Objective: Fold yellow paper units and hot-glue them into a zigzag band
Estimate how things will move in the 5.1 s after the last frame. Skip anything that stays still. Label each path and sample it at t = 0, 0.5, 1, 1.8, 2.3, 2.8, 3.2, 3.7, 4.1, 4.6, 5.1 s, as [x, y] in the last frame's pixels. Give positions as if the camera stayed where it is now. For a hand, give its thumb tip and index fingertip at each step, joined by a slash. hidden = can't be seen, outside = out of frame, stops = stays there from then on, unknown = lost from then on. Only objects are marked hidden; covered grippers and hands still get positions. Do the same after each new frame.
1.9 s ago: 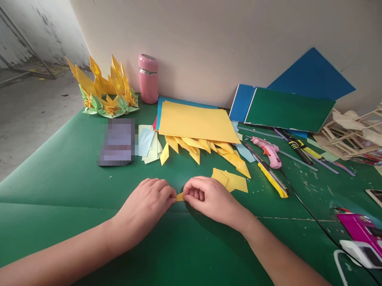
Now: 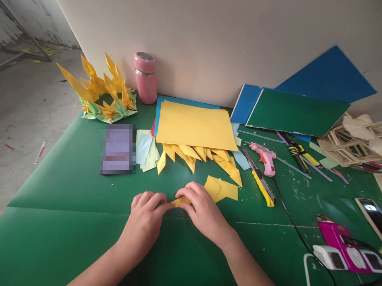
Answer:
folded yellow paper unit: [178, 203] [179, 204] [178, 195] [183, 190] [183, 192] [180, 178] [169, 154] [170, 161] stops
yellow paper strip: [211, 188] [211, 188] [211, 188] [211, 188] [211, 188] [211, 188] [211, 188] [208, 193] [212, 189] [171, 188] [171, 188]
left hand: [159, 206]/[174, 207] [164, 206]/[173, 212] [172, 192]/[172, 200] [178, 190]/[168, 198] [175, 193]/[173, 190] [171, 197]/[172, 195] [175, 210]/[178, 216] [175, 206]/[179, 210] [176, 204]/[180, 192] [171, 194]/[167, 181] [164, 186]/[168, 186]
right hand: [184, 202]/[176, 201] [181, 202]/[177, 205] [180, 191]/[176, 196] [184, 191]/[180, 183] [179, 195]/[178, 177] [184, 178]/[179, 179] [174, 175]/[168, 163] [200, 196]/[208, 177] [203, 184]/[207, 170] [187, 183]/[190, 166] [177, 198]/[171, 188]

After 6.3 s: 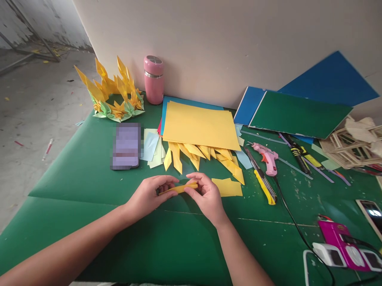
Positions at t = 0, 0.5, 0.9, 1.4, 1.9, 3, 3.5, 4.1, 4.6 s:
left hand: [176, 189]/[177, 184] [176, 190]/[175, 192] [178, 190]/[181, 193] [176, 191]/[179, 194] [176, 191]/[176, 195] [173, 192]/[182, 194] [175, 190]/[176, 196] [167, 196]/[179, 194] [151, 212]/[166, 206]
right hand: [185, 188]/[186, 178] [187, 184]/[187, 184] [186, 183]/[186, 186] [186, 182]/[184, 187] [186, 181]/[183, 179] [188, 198]/[179, 192] [192, 190]/[184, 186] [191, 195]/[182, 187] [196, 189]/[189, 183]

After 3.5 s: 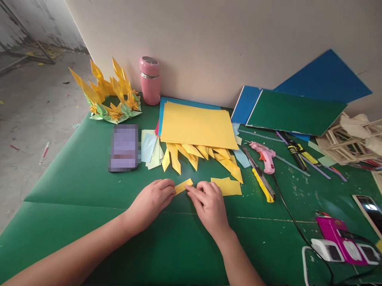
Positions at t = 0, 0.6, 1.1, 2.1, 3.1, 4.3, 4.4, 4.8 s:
left hand: [174, 191]/[175, 197] [166, 198]/[178, 195] [149, 214]/[165, 207] [167, 198]/[169, 189] [162, 198]/[167, 196] [161, 199]/[169, 194] [160, 198]/[169, 195] [160, 217]/[168, 209]
right hand: [190, 191]/[183, 186] [189, 195]/[181, 188] [195, 189]/[188, 184] [178, 195]/[172, 202] [173, 202]/[172, 209] [174, 206]/[167, 207] [174, 207]/[167, 207] [175, 205]/[170, 210]

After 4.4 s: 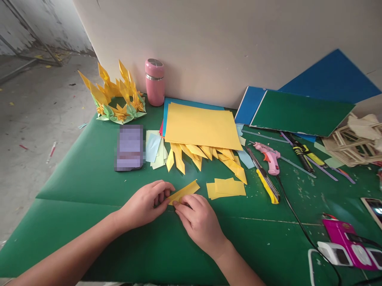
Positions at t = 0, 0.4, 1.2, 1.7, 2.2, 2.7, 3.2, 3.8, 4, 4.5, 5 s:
yellow paper strip: [183, 193] [183, 193] [184, 194] [183, 205] [185, 210] stops
left hand: [165, 197]/[173, 194] [165, 215]/[173, 208] [161, 214]/[170, 207] [165, 208]/[176, 203] [165, 207]/[176, 204] [164, 207]/[176, 203] [165, 207]/[175, 203] [165, 207]/[176, 201] [164, 207]/[175, 201] [164, 206]/[178, 198] [163, 206]/[178, 197]
right hand: [179, 206]/[172, 206] [179, 204]/[174, 209] [180, 206]/[175, 214] [185, 196]/[178, 198] [181, 191]/[175, 189] [183, 193]/[176, 198] [183, 194]/[175, 198] [192, 196]/[176, 198] [192, 194]/[176, 197] [191, 192]/[176, 196] [194, 194]/[176, 194]

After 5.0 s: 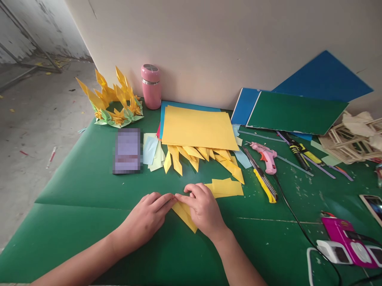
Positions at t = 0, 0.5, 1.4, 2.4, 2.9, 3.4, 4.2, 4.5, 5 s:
yellow paper strip: [185, 214] [185, 213] [182, 213] [182, 214] [182, 214] [188, 210] [183, 193] stops
left hand: [161, 209]/[176, 199] [162, 209]/[175, 201] [161, 209]/[176, 200] [161, 210]/[173, 203] [160, 210]/[175, 202] [159, 210]/[174, 202] [168, 205]/[170, 203] [169, 199]/[169, 201] [167, 198]/[168, 200]
right hand: [192, 195]/[174, 196] [179, 197]/[179, 199] [181, 198]/[176, 203] [180, 200]/[174, 206] [182, 201]/[177, 206] [201, 202]/[191, 203] [178, 202]/[175, 206] [179, 199]/[177, 206] [181, 197]/[179, 204]

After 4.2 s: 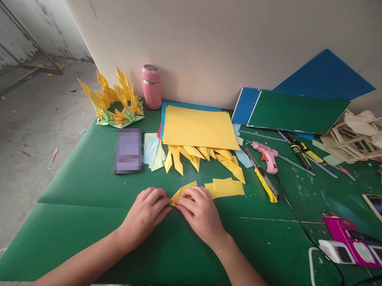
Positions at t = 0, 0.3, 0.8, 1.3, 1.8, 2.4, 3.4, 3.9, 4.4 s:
yellow paper strip: [184, 192] [184, 191] [185, 192] [185, 192] [185, 193] [185, 193] [185, 199] [185, 203] [185, 202]
left hand: [169, 205]/[171, 202] [170, 199]/[170, 200] [168, 197]/[169, 200] [168, 198]/[169, 200] [167, 196]/[171, 199] [160, 196]/[173, 199] [182, 221]/[190, 216] [180, 219]/[191, 216] [180, 218]/[191, 216]
right hand: [179, 201]/[176, 205] [180, 198]/[178, 205] [182, 196]/[180, 203] [180, 203]/[173, 206] [184, 204]/[178, 206] [192, 204]/[182, 203] [188, 190]/[185, 183] [188, 188]/[182, 190] [188, 189]/[182, 193]

